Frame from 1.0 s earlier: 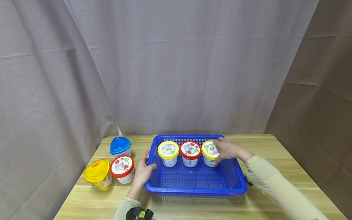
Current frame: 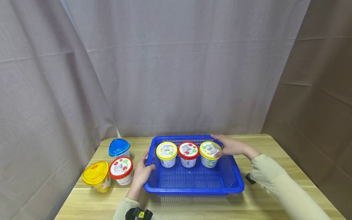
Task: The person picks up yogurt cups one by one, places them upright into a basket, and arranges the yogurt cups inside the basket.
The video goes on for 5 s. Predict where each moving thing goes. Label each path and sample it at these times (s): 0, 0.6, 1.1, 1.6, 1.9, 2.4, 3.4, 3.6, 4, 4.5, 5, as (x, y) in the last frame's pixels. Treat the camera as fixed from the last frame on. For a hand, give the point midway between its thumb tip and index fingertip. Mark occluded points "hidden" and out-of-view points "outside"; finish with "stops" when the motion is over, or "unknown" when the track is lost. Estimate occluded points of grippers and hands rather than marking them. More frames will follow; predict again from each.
left hand: (158, 158) (158, 158) (158, 158) (158, 158) (158, 158) (157, 158) (149, 149) (136, 149) (109, 157) (109, 168) (108, 169)
right hand: (218, 145) (222, 141) (229, 141) (235, 147) (232, 151) stops

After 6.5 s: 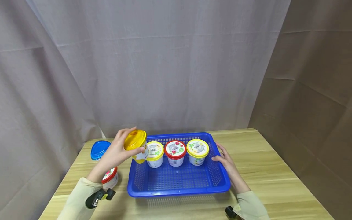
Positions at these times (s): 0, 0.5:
yogurt cup with yellow triangular lid: (137, 145) (162, 149)
left hand: (147, 137) (173, 141)

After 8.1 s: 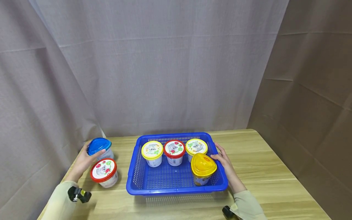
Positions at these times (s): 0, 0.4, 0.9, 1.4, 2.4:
yogurt cup with blue triangular lid: (101, 150) (96, 142) (109, 134) (129, 129) (163, 147)
left hand: (104, 145) (99, 136) (110, 128) (132, 124) (169, 140)

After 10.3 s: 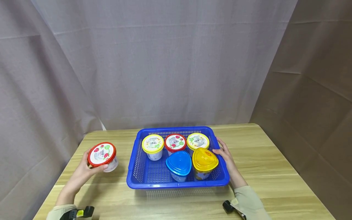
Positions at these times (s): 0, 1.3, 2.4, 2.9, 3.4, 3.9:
round yogurt cup with red-rimmed lid: (103, 157) (143, 152) (151, 165) stops
left hand: (107, 155) (147, 150) (154, 164) stops

